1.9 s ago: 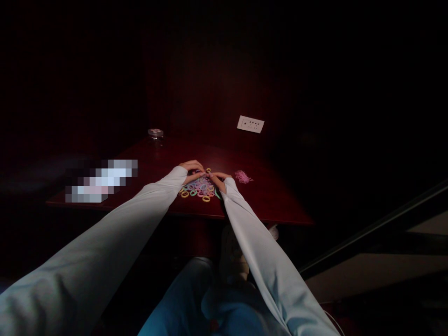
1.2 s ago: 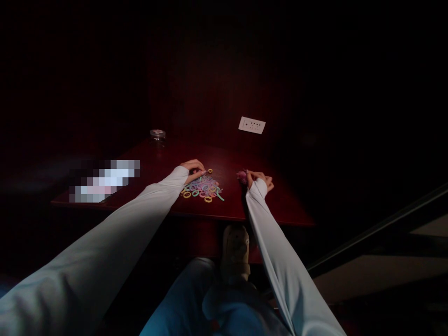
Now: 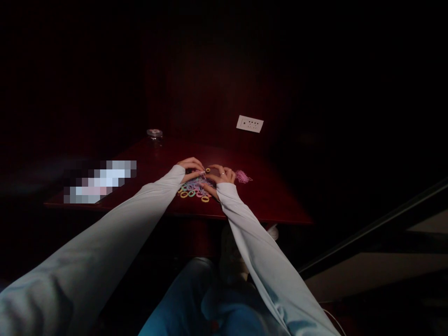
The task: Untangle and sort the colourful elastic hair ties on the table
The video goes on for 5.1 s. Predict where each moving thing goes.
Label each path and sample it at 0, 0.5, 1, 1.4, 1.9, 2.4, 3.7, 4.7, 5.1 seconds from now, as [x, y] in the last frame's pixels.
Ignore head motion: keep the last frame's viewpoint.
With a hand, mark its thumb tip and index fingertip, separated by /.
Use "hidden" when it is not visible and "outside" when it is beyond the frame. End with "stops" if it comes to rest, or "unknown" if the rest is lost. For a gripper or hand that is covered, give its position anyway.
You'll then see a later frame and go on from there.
left hand: [204, 172]/[203, 174] [202, 169]/[201, 172] [202, 174]/[201, 176] [195, 163]/[197, 169] [198, 173]/[198, 173] [199, 175]/[200, 173] [201, 185]/[202, 174] stops
right hand: [199, 183]/[201, 178] [213, 171]/[213, 174] [210, 178]/[208, 176] [215, 178]/[208, 174] [209, 179]/[206, 175] [207, 180]/[205, 179] [209, 178]/[208, 177] [209, 178]/[208, 176] [208, 181]/[208, 175]

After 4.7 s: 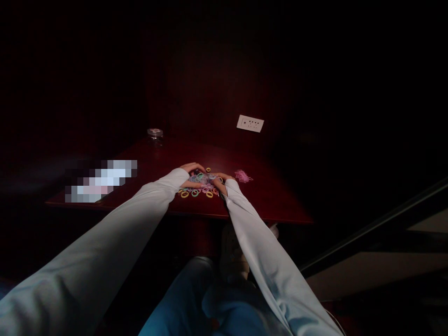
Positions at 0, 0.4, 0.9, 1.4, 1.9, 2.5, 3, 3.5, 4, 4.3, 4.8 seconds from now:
left hand: [204, 184]/[204, 173] [201, 183]/[203, 176] [202, 177]/[202, 174] [201, 174]/[201, 173] [201, 173]/[201, 172] [203, 176]/[204, 175] [203, 173]/[204, 174] [209, 175]/[204, 176] [205, 171]/[203, 174] [205, 168]/[202, 171] [204, 166]/[202, 170]

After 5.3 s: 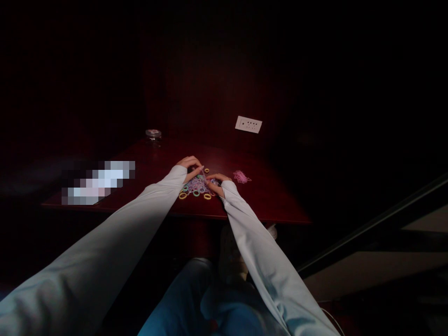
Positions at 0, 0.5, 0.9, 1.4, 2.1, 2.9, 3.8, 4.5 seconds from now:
pink hair tie: [206, 179] [207, 176] [206, 176] [227, 167] [244, 176] hidden hidden hidden
right hand: [204, 181]/[204, 179] [205, 179]/[206, 179] [205, 179]/[206, 180] [227, 168]/[225, 172] [248, 174]/[246, 179] [234, 173]/[230, 175] [218, 178]/[213, 177] [219, 179]/[215, 177]

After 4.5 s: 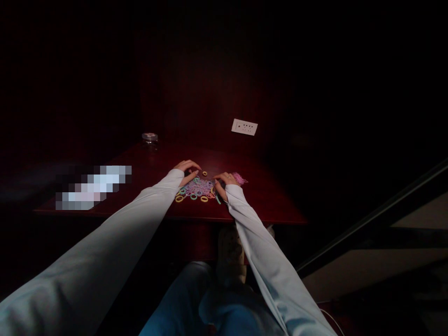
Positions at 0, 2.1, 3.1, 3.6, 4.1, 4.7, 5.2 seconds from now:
left hand: [198, 171]/[199, 170] [196, 168]/[198, 176] [201, 174]/[203, 176] [196, 171]/[197, 172] [192, 171]/[190, 172] stops
right hand: [215, 181]/[212, 179] [215, 179]/[213, 181] [216, 178]/[213, 182] [217, 178]/[213, 180] [197, 192]/[197, 181] [209, 176]/[209, 178] [211, 177]/[209, 179]

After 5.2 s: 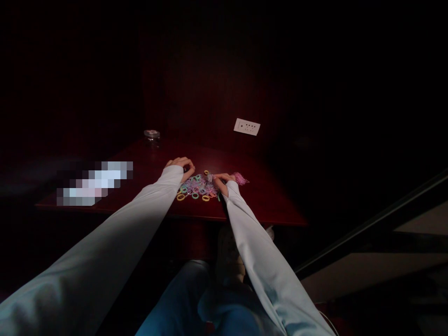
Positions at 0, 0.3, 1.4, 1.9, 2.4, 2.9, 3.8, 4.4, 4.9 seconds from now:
left hand: [192, 169]/[192, 170] [192, 169]/[192, 170] [200, 175]/[200, 175] [199, 170]/[199, 171] [195, 162]/[196, 171] [200, 178]/[198, 180] [203, 171]/[204, 174] [200, 172]/[204, 170] [189, 189]/[181, 170]
right hand: [213, 176]/[211, 179] [216, 175]/[213, 173] [210, 180]/[210, 181] [210, 178]/[209, 178] [205, 186]/[205, 175] [204, 187]/[202, 180] [221, 170]/[214, 172] [223, 178]/[216, 176] [210, 186]/[216, 175]

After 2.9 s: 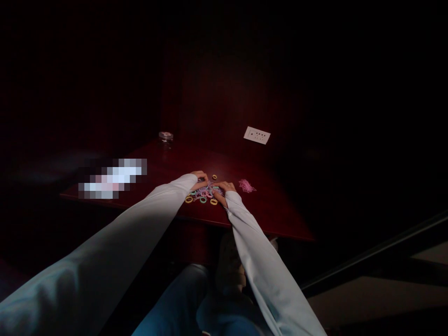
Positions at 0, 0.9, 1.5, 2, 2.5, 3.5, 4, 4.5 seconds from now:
left hand: [208, 182]/[206, 184] [212, 175]/[212, 178] [209, 176]/[212, 174] [198, 192]/[191, 172] [207, 198]/[202, 169] [206, 165]/[212, 168] [199, 161]/[213, 169] [196, 158]/[212, 168]
right hand: [212, 191]/[210, 184] [230, 176]/[223, 177] [231, 184]/[224, 181] [218, 190]/[224, 181] [211, 194]/[218, 178] [218, 176]/[213, 181] [228, 174]/[213, 184] [201, 193]/[197, 184]

